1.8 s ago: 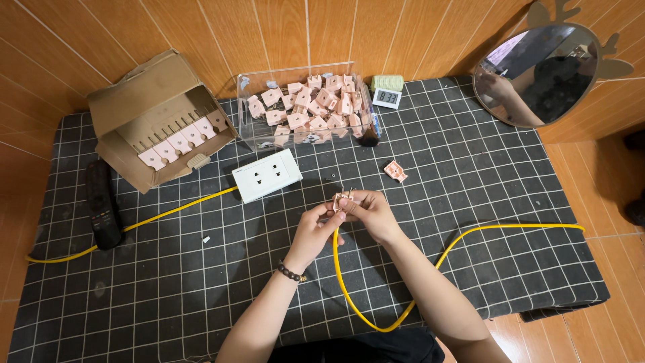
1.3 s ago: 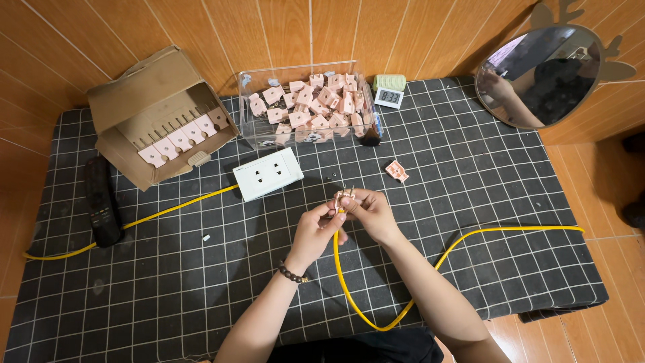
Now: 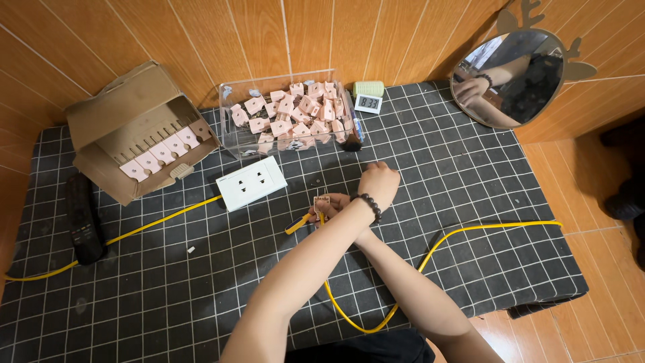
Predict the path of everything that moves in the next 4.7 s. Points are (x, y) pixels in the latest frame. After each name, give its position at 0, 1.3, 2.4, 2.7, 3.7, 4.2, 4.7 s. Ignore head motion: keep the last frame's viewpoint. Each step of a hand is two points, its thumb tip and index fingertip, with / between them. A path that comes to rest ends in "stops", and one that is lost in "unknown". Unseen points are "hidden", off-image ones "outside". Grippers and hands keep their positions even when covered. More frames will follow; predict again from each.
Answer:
pink plug with yellow cable: (321, 204) (324, 211) (322, 205) (319, 209) (320, 205) (339, 185) (329, 190)
small metal nut: (319, 182) (319, 182) (319, 182) (319, 182) (319, 182) (315, 191) (312, 201)
left hand: (387, 178)/(386, 177) (319, 226)/(325, 210) (318, 222)/(324, 207) (316, 224)/(309, 197) (315, 201)/(320, 199) (305, 191)/(307, 189) (312, 204)/(310, 204)
right hand: (313, 200)/(311, 199) (319, 206)/(317, 198) (313, 218)/(312, 195) (313, 224)/(318, 182) (310, 216)/(308, 205) (331, 188)/(330, 188) (320, 198)/(320, 194)

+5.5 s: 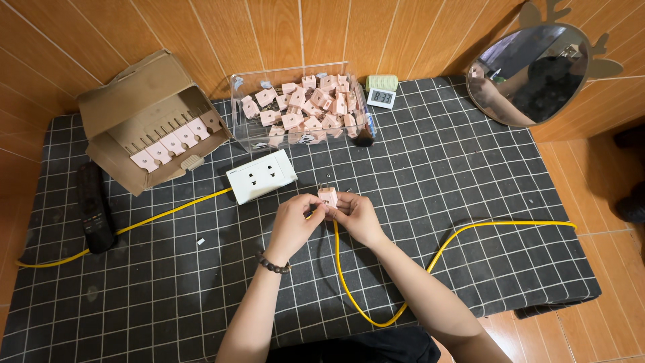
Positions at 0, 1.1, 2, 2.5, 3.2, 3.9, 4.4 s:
pink plug with yellow cable: (328, 198) (327, 198) (310, 198) (323, 204) (329, 205) (325, 198) (359, 174)
left hand: (325, 206)/(323, 206) (326, 202)/(321, 191) (308, 198)/(308, 191) (322, 203)/(323, 195) (327, 204)/(328, 195) (324, 203)/(323, 192) (316, 225)/(316, 207)
right hand: (319, 210)/(319, 195) (319, 210)/(317, 196) (357, 185)/(355, 177) (351, 182)/(352, 183) (332, 199)/(328, 204) (321, 207)/(319, 199) (358, 177)/(353, 174)

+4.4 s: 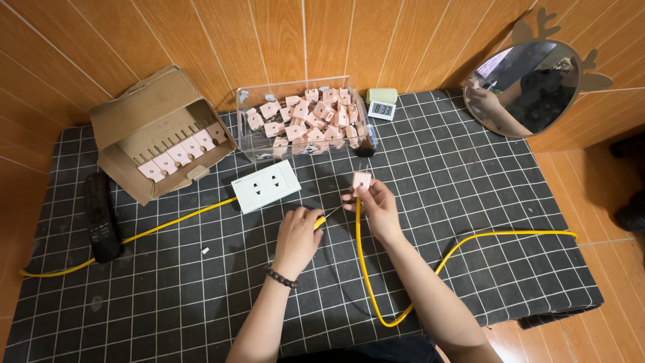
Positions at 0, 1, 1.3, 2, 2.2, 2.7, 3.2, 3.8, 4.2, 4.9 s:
yellow and blue screwdriver: (321, 221) (307, 202) (308, 201) (328, 205) (328, 202) (328, 206) (328, 213) (331, 210) (327, 214) (322, 214)
left hand: (320, 233)/(320, 214) (327, 216)/(323, 210) (326, 215)/(321, 212) (327, 216)/(323, 204) (327, 213)/(328, 206) (327, 215)/(332, 208) (323, 216)/(322, 204) (324, 218)/(335, 214) (314, 210)/(320, 200) (314, 210)/(329, 213)

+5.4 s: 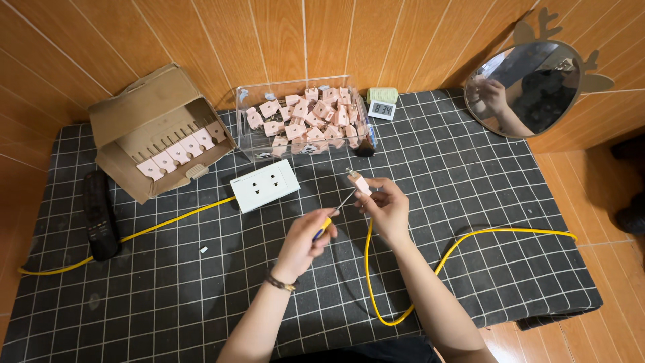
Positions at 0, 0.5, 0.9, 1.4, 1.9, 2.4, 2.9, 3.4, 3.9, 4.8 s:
yellow and blue screwdriver: (328, 222) (333, 212) (328, 228) (334, 210) (317, 210) (326, 219) stops
left hand: (323, 212)/(337, 210) (330, 221)/(334, 209) (326, 220)/(344, 215) (329, 223)/(333, 208) (321, 219)/(320, 202) (331, 224)/(329, 210) (310, 210)/(326, 206) (327, 217)/(327, 203) (320, 214)/(314, 203) (314, 211)/(329, 217)
right hand: (356, 195)/(362, 183) (352, 199)/(358, 185) (351, 198)/(358, 185) (350, 199)/(357, 186) (367, 181)/(361, 171) (368, 185)/(360, 173) (363, 191)/(365, 177) (358, 194)/(364, 180) stops

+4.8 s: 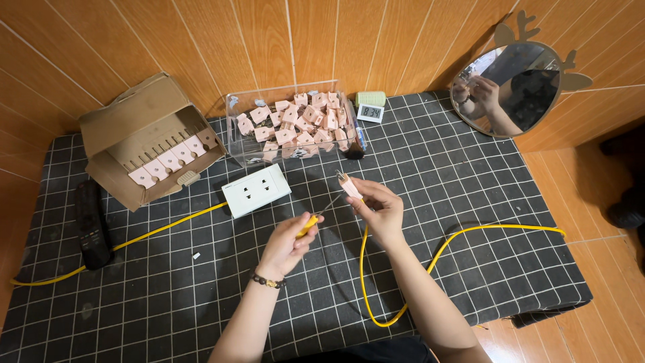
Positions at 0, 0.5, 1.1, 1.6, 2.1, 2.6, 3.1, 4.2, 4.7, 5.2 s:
pink plug with yellow cable: (350, 188) (351, 187) (346, 188) (345, 187) (322, 198) (295, 224) (268, 250) (269, 204) (293, 195) (291, 198)
yellow and blue screwdriver: (313, 220) (309, 216) (313, 219) (316, 213) (266, 261) (246, 271) stops
white socket box with yellow cord: (256, 191) (256, 191) (256, 191) (256, 191) (256, 191) (256, 191) (256, 191) (302, 198) stops
left hand: (306, 214)/(321, 219) (312, 221)/(311, 209) (316, 226)/(319, 214) (313, 220)/(318, 209) (269, 269)/(271, 258) (300, 243)/(304, 232) (269, 261)/(272, 251) (275, 214)/(268, 198) (302, 202)/(295, 188) (296, 224)/(287, 187)
right hand: (345, 199)/(353, 181) (346, 198)/(355, 181) (345, 201)/(352, 184) (342, 198)/(347, 182) (332, 214)/(342, 172) (320, 258)/(313, 192) (296, 268)/(267, 261) (322, 192)/(327, 193) (327, 201)/(337, 179) (308, 216)/(324, 166)

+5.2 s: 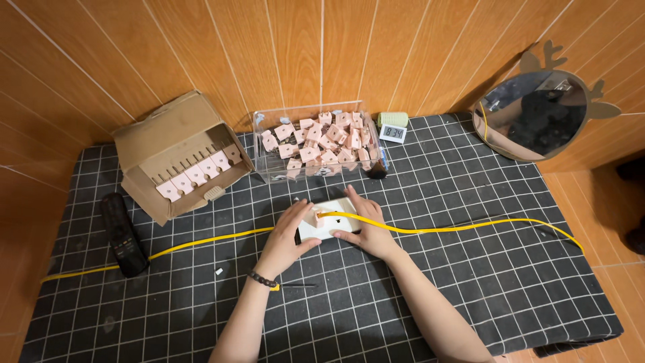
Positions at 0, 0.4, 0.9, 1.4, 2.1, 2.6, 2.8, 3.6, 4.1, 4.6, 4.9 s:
left hand: (320, 243)/(312, 205) (321, 240)/(310, 207) (320, 239)/(309, 204) (321, 240)/(309, 201) (320, 239)/(302, 196) (320, 239)/(301, 196) (320, 239)/(310, 208) (320, 239)/(301, 196) (320, 239)/(302, 197) (319, 240)/(302, 197) (320, 239)/(310, 207)
right hand: (333, 235)/(350, 185) (332, 236)/(339, 196) (332, 236)/(338, 194) (333, 235)/(339, 194) (335, 233)/(355, 183) (335, 233)/(350, 186) (334, 235)/(339, 198) (334, 233)/(353, 183) (335, 233)/(351, 185) (334, 233)/(350, 186) (333, 234)/(338, 197)

